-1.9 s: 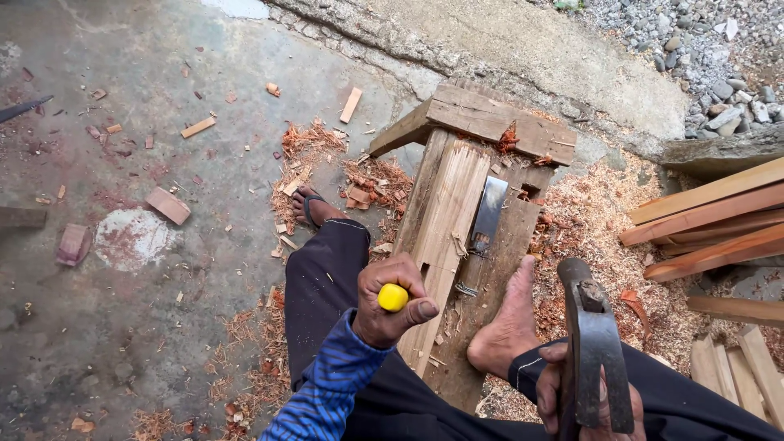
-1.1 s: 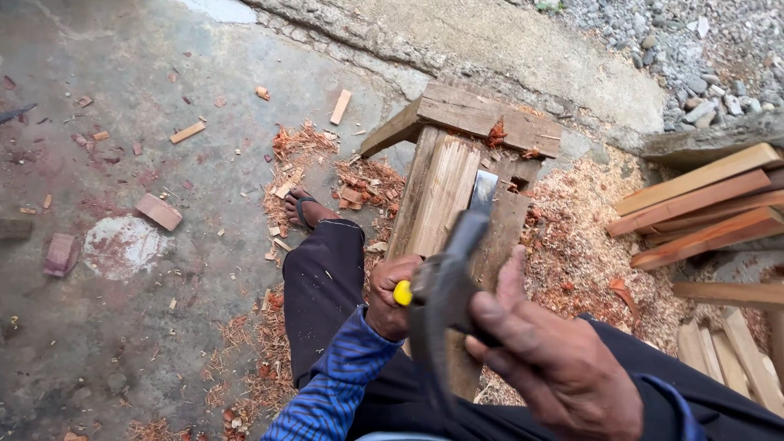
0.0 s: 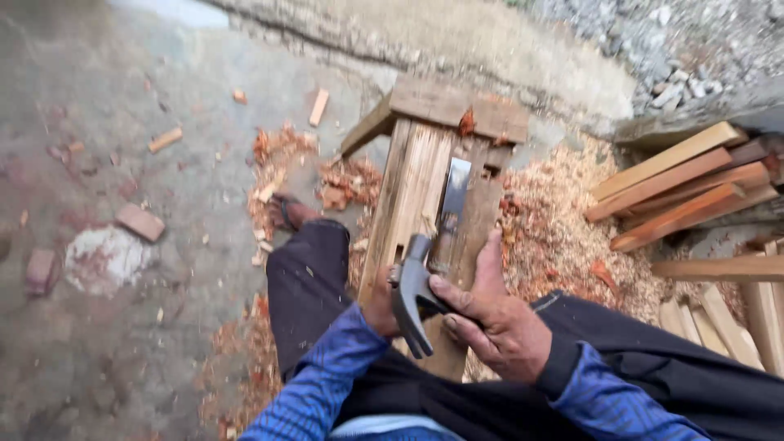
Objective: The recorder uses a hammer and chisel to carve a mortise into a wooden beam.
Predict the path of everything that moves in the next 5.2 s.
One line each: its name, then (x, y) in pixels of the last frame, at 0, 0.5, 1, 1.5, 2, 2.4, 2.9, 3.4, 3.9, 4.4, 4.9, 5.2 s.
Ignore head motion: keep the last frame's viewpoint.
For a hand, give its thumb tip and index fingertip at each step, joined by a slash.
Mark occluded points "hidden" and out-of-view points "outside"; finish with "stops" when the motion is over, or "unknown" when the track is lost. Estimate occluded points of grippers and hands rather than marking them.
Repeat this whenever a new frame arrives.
claw hammer: (423, 296) (469, 295) (446, 297) (486, 294) (505, 280) (510, 224) (434, 162) (459, 129) (491, 130) (601, 242) (682, 306) (747, 358)
yellow-handled chisel: hidden (416, 300) (418, 232) (435, 192) (421, 176) (428, 171) (428, 182) (425, 186) (423, 185) (419, 210) (488, 249) (451, 296)
left hand: (434, 298)/(424, 289) (444, 289)/(425, 288) (439, 262)/(428, 266) (468, 193)/(449, 207) (454, 171)/(441, 188) (459, 172)/(456, 173) (449, 177)/(439, 170) (450, 185)/(441, 192) (444, 186)/(435, 193) (452, 225)/(427, 230) (498, 310)/(509, 294) (455, 335)/(450, 331)
right hand: (457, 321)/(438, 276) (491, 332)/(487, 281) (468, 332)/(460, 285) (506, 335)/(507, 285) (520, 312)/(524, 269) (518, 236)/(524, 192) (459, 174)/(448, 144) (479, 146)/(467, 112) (495, 134)/(489, 138) (612, 254)/(602, 249) (761, 291)/(756, 318) (779, 293)/(760, 217)

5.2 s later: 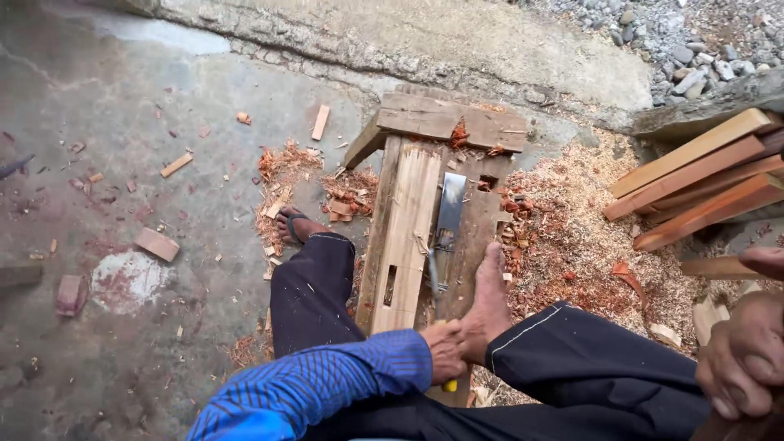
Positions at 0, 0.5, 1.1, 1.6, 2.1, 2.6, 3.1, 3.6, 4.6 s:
claw hammer: (747, 423) outside (768, 294) (573, 332) (504, 336) (407, 328) (417, 329) (413, 345) (393, 338)
yellow-handled chisel: (442, 328) (420, 351) stops
wide chisel with wooden handle: (447, 229) (442, 231) (477, 279) (376, 299) (363, 305) (368, 329) (360, 348) (362, 348) (351, 339)
left hand: (448, 369)/(443, 364) (442, 277)/(439, 267) (509, 284)/(486, 234) (433, 272)/(413, 254) (419, 280)/(400, 264) (426, 313)/(417, 297) (427, 345)/(418, 323) (418, 331)/(409, 317) (412, 323)/(401, 316)
right hand: (782, 348)/(758, 257) outside outside/(716, 271) (580, 347)/(535, 310) (516, 370)/(500, 319) (440, 373)/(424, 320) (448, 362)/(437, 322) (444, 388)/(435, 335) (430, 380)/(412, 333)

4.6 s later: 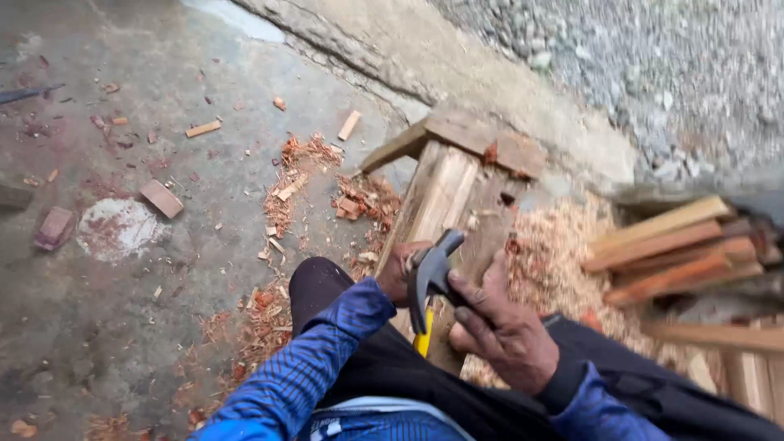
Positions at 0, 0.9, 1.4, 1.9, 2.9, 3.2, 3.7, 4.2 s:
claw hammer: (439, 279) (499, 256) (459, 251) (475, 257) (465, 272) (453, 264) (558, 326) (573, 343)
wide chisel with wooden handle: (413, 263) (429, 235) (421, 247) (407, 301) (431, 258) (438, 256) (453, 251) (485, 232)
left hand: (446, 281)/(436, 273) (456, 247)/(446, 239) (455, 261)/(445, 254) (434, 314)/(423, 301) (468, 262)/(457, 255) (467, 275)/(463, 258) (491, 282)/(473, 245) (513, 255)/(501, 232)
right hand: (466, 320)/(456, 278) (522, 302)/(522, 248) (484, 295)/(480, 250) (491, 302)/(494, 261) (483, 313)/(480, 270) (472, 301)/(471, 267) (526, 354)/(532, 339) (520, 351)/(536, 361)

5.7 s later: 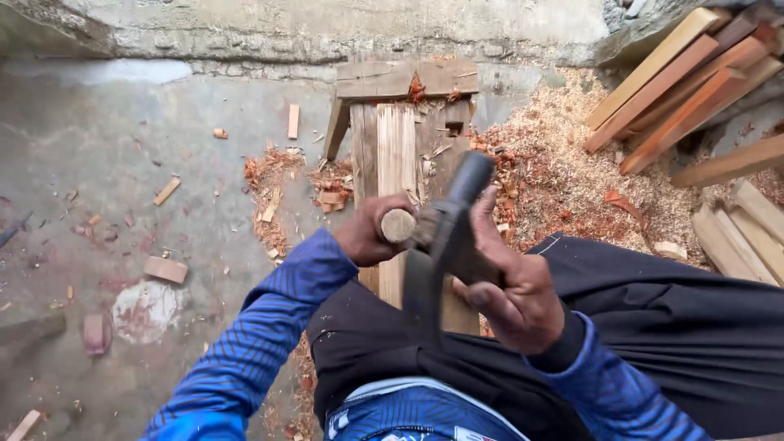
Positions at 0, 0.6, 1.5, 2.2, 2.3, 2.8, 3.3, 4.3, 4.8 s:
claw hammer: (456, 251) (447, 241) (419, 267) (475, 255) (437, 267) (415, 268) (421, 275) (491, 272) (434, 290)
wide chisel with wooden handle: (397, 227) (407, 235) (385, 250) (423, 256) (403, 248) (381, 249) (395, 243) (405, 265) (400, 270)
left hand: (416, 247)/(416, 228) (432, 253)/(433, 230) (412, 276)/(413, 261) (437, 277)/(444, 249) (431, 280)/(437, 255) (410, 276)/(412, 259) (409, 271)/(409, 245) (429, 280)/(419, 264) (412, 288)/(411, 268)
right hand: (476, 290)/(450, 236) (466, 273)/(463, 224) (440, 291)/(453, 275) (494, 293)/(469, 279) (455, 295)/(473, 296) (440, 293)/(453, 251) (444, 301)/(464, 303) (510, 313)/(481, 283) (451, 315)/(466, 310)

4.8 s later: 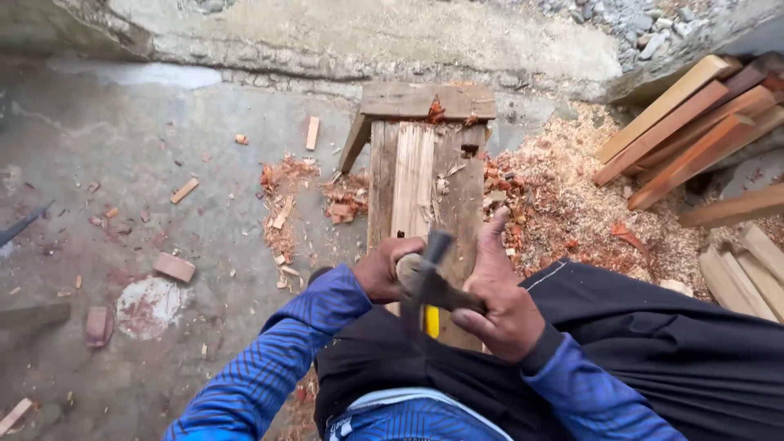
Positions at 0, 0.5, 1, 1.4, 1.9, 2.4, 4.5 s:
claw hammer: (441, 292) (478, 256) (480, 250) (445, 253) (467, 253) (438, 260) outside
wide chisel with wooden handle: (409, 269) (423, 222) (430, 239) (414, 237) (414, 241) (408, 245) (451, 159)
pale wooden beam with mortise: (410, 218) (410, 218) (410, 218) (410, 218) (410, 218) (410, 218) (408, 156)
left hand: (420, 288)/(420, 268) (441, 239)/(437, 222) (439, 257)/(439, 238) (432, 260)/(442, 239) (428, 261)/(435, 241) (428, 268)/(436, 250) (430, 177)/(412, 142)
right hand: (457, 317)/(472, 313) (495, 289)/(481, 285) (497, 285)/(484, 283) (464, 281)/(497, 227) (492, 287)/(475, 274) (451, 285)/(493, 225) outside/(735, 123)

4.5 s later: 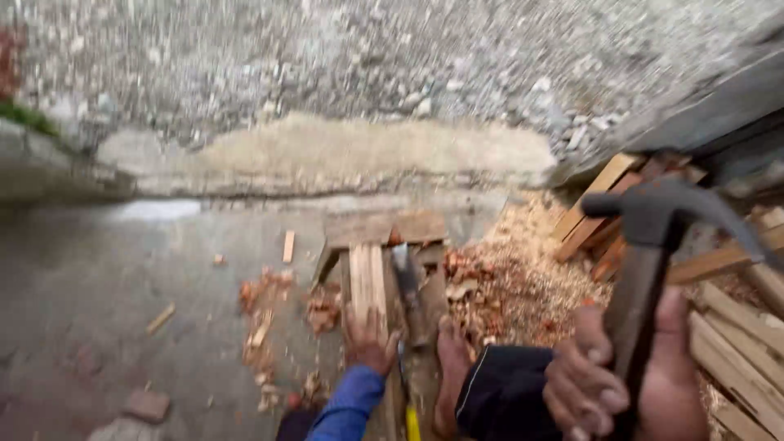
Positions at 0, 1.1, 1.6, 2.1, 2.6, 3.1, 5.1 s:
claw hammer: (639, 288) hidden hidden hidden (627, 403) (565, 421) hidden
yellow-handled chisel: (409, 410) outside (344, 415) outside (428, 439) (411, 420) (319, 390)
pale wooden beam with mortise: (370, 321) (370, 367) (372, 384) (355, 396) stops
left hand: (395, 332)/(373, 302) outside (361, 409)/(367, 375) outside (470, 440)/(447, 440) (440, 418)/(426, 413) (345, 362)/(331, 378)

